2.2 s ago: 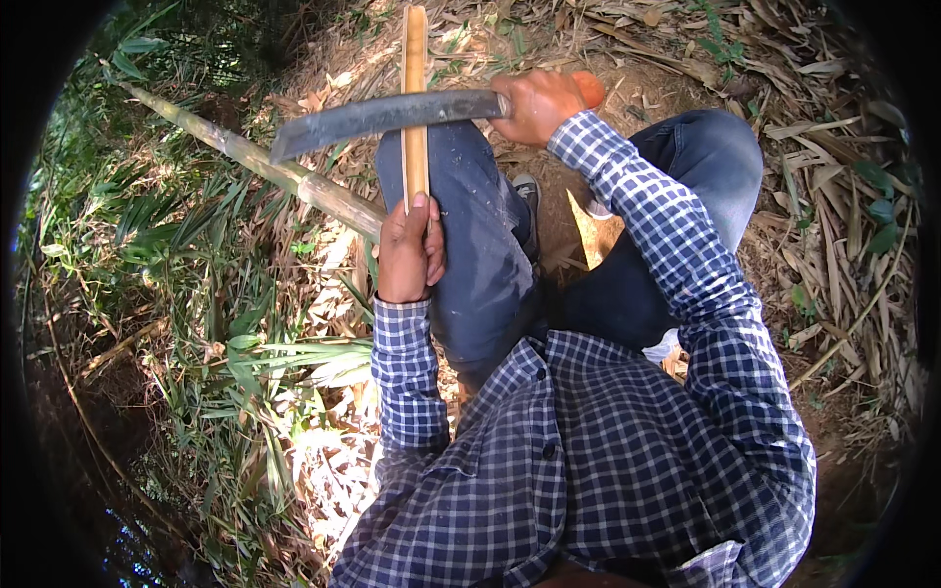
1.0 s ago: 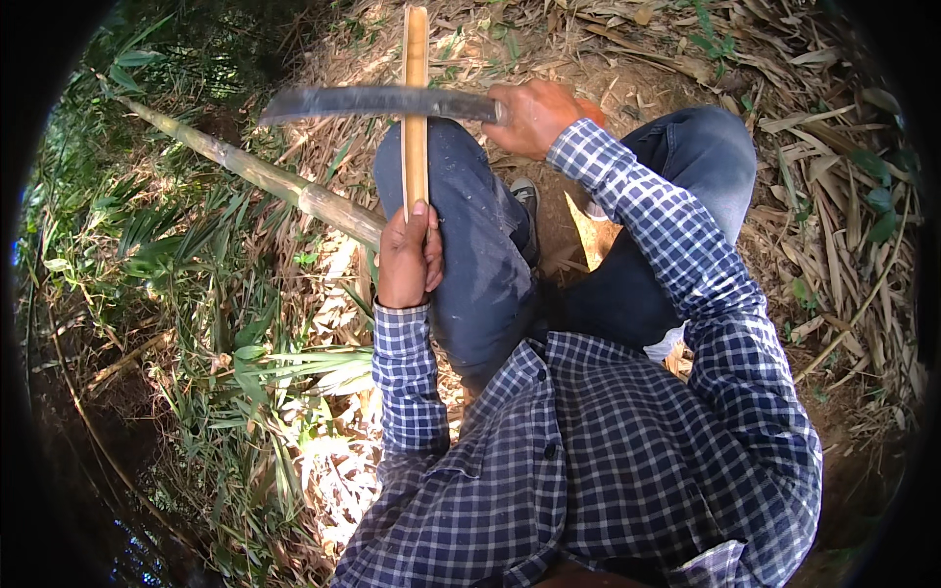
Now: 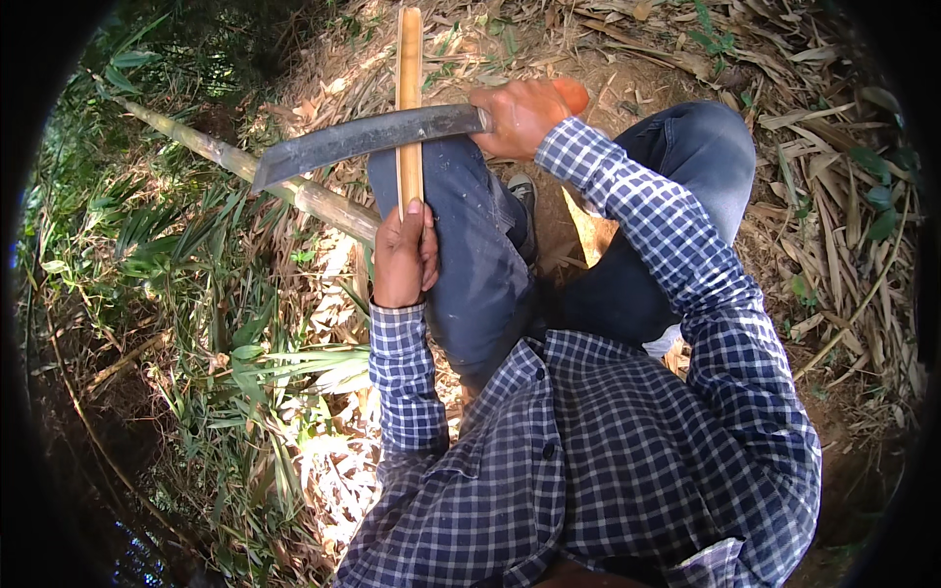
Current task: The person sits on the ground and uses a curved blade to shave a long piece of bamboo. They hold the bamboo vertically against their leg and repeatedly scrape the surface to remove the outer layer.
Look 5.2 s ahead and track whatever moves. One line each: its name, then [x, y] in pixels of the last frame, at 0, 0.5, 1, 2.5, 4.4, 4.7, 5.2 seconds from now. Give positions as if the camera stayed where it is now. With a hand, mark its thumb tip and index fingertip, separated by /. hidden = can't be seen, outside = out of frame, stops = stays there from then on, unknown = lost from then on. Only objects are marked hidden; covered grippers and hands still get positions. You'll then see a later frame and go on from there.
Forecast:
split bamboo strip: [409, 129] [410, 129] [418, 121] [351, 157] [391, 151] [400, 147] [379, 132]
machete with orange handle: [421, 123] [421, 95] [430, 64] outside [405, 138] [417, 149] [418, 176]
left hand: [412, 195]/[429, 217] [413, 196]/[431, 217] [415, 196]/[433, 218] [389, 211]/[407, 197] [402, 221]/[428, 232] [411, 221]/[436, 233] [401, 203]/[412, 207]
right hand: [474, 124]/[479, 104] [476, 109]/[479, 92] [484, 97]/[488, 84] [515, 55]/[530, 67] [465, 153]/[473, 133] [475, 145]/[480, 123] [483, 165]/[487, 141]

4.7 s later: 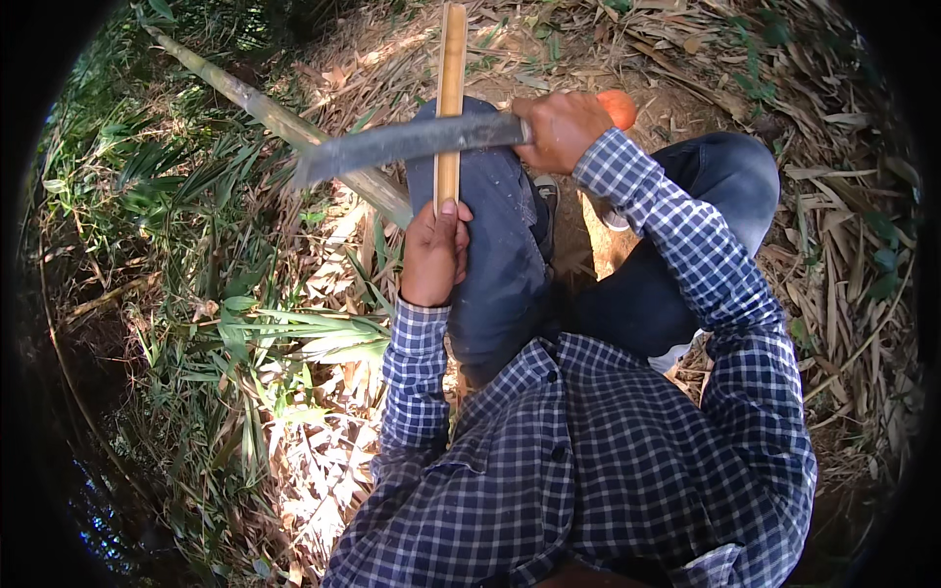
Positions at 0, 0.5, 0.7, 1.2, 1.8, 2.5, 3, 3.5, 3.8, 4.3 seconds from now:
split bamboo strip: [448, 126] [430, 107] [437, 105] [433, 141] [420, 112] [423, 81] [437, 108] [433, 146] stops
machete with orange handle: [462, 132] [459, 159] [460, 147] [478, 50] [505, 11] [434, 146] [442, 115] [446, 178] [447, 167] [451, 169]
left hand: [446, 202]/[467, 219] [439, 182]/[447, 188] [447, 188]/[443, 197] [440, 196]/[437, 211] [420, 195]/[430, 210] [433, 149]/[446, 187] [440, 186]/[461, 200] [439, 234]/[458, 246] stops
right hand: [521, 140]/[528, 121] [527, 161]/[535, 139] [527, 147]/[533, 122] [533, 97]/[543, 76] [542, 62]/[555, 56] [491, 155]/[498, 125] [503, 127]/[510, 107] [507, 173]/[511, 146] [510, 175]/[511, 147] [504, 156]/[510, 133]

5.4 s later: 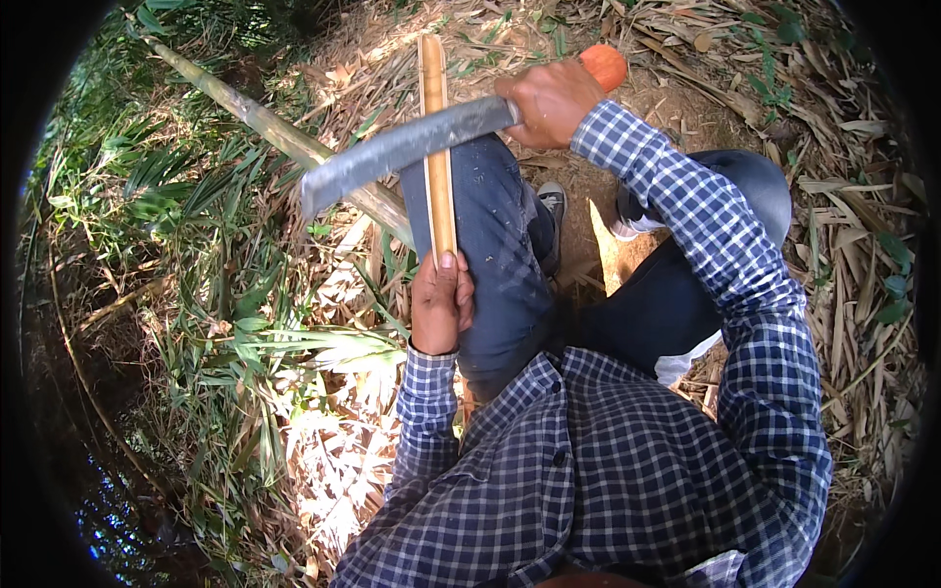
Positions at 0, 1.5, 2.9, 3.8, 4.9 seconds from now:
split bamboo strip: [438, 168] [383, 107] [461, 168] [448, 157] [458, 165]
machete with orange handle: [459, 123] [441, 88] [498, 186] [496, 173] [494, 59]
left hand: [443, 252]/[463, 267] [233, 278]/[259, 230] [469, 231]/[495, 251] [453, 238]/[477, 259] [462, 244]/[482, 267]
right hand: [507, 114]/[517, 97] [518, 137]/[526, 122] [557, 177]/[567, 156] [548, 171]/[559, 149] [553, 80]/[558, 65]

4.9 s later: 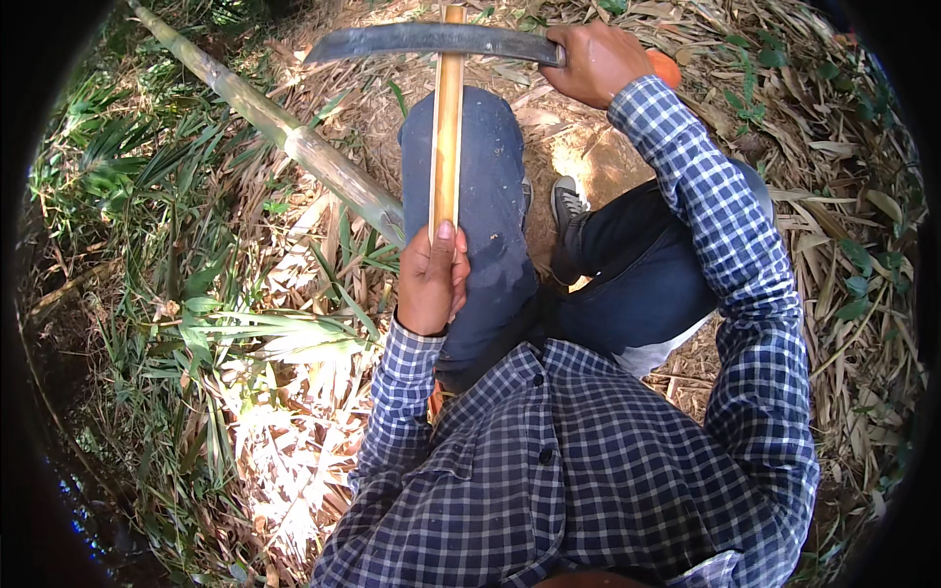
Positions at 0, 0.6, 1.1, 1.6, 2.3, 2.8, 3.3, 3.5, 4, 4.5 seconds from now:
machete with orange handle: [493, 41] [475, 142] [470, 174] [470, 134] [466, 141] [461, 101] [470, 63] [472, 78] [469, 71] [464, 118]
right hand: [550, 69]/[555, 56] [540, 144]/[547, 123] [529, 167]/[532, 141] [526, 144]/[531, 121] [521, 133]/[525, 111] [518, 111]/[522, 94] [524, 91]/[531, 76] [529, 76]/[538, 67] [532, 67]/[538, 59] [547, 41]/[569, 41]

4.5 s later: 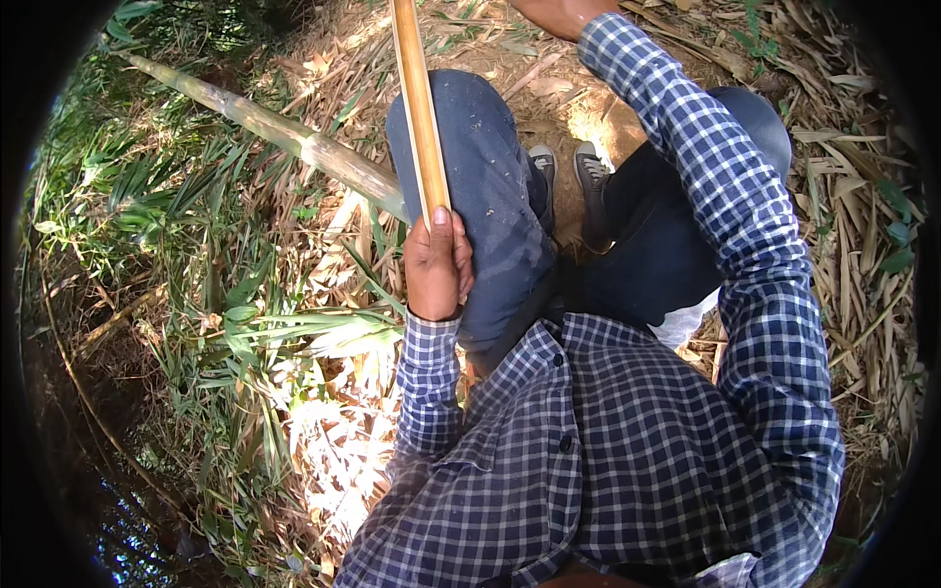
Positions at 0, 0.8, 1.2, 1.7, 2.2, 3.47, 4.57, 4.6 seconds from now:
split bamboo strip: [421, 118] [425, 131] [434, 128] [434, 126] [436, 124] stops
machete with orange handle: [452, 98] [460, 176] [466, 150] [468, 179] [464, 146] [471, 151] [472, 135] [471, 124]
left hand: [433, 205]/[460, 229] [437, 197]/[461, 215] [443, 194]/[468, 217] [446, 196]/[470, 217] stops
right hand: [522, 5]/[548, 0] [517, 171]/[518, 144] [523, 145]/[528, 124] [524, 170]/[527, 147] [523, 152]/[525, 127] [524, 141]/[526, 120] [525, 122]/[528, 100] [525, 119]/[529, 97]

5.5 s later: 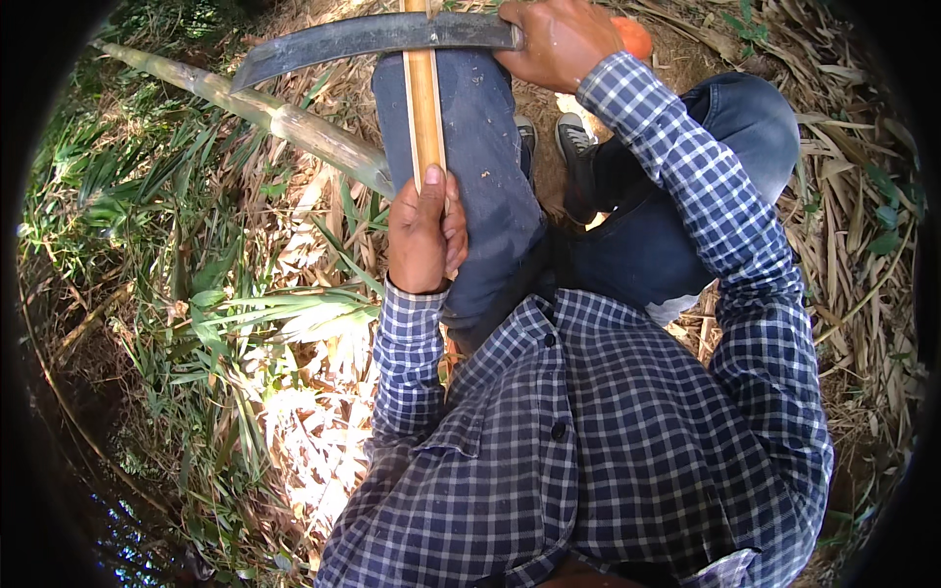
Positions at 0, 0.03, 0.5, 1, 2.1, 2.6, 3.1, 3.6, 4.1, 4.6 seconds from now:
split bamboo strip: [423, 100] [423, 102] [421, 103] [418, 106] [418, 92] [420, 75] [417, 74] [502, 53] [694, 81] [644, 87]
machete with orange handle: [447, 29] [444, 36] [444, 18] [430, 29] outside [576, 61] [583, 97] [728, 72] [652, 132] [660, 79]
left hand: [428, 172]/[453, 201] [429, 172]/[454, 201] [426, 176]/[451, 202] [422, 176]/[448, 205] [425, 179]/[449, 206] [428, 159]/[457, 186] [431, 158]/[459, 184] [494, 147]/[525, 182] [659, 143]/[655, 176] [602, 170]/[607, 198]
right hand: [504, 55]/[507, 32] [503, 53]/[504, 29] [506, 32]/[517, 19] [492, 26]/[500, 12] outside [559, 99]/[572, 115] [557, 208]/[561, 202] [634, 241]/[656, 234] [697, 217]/[719, 210] [698, 166]/[714, 159]

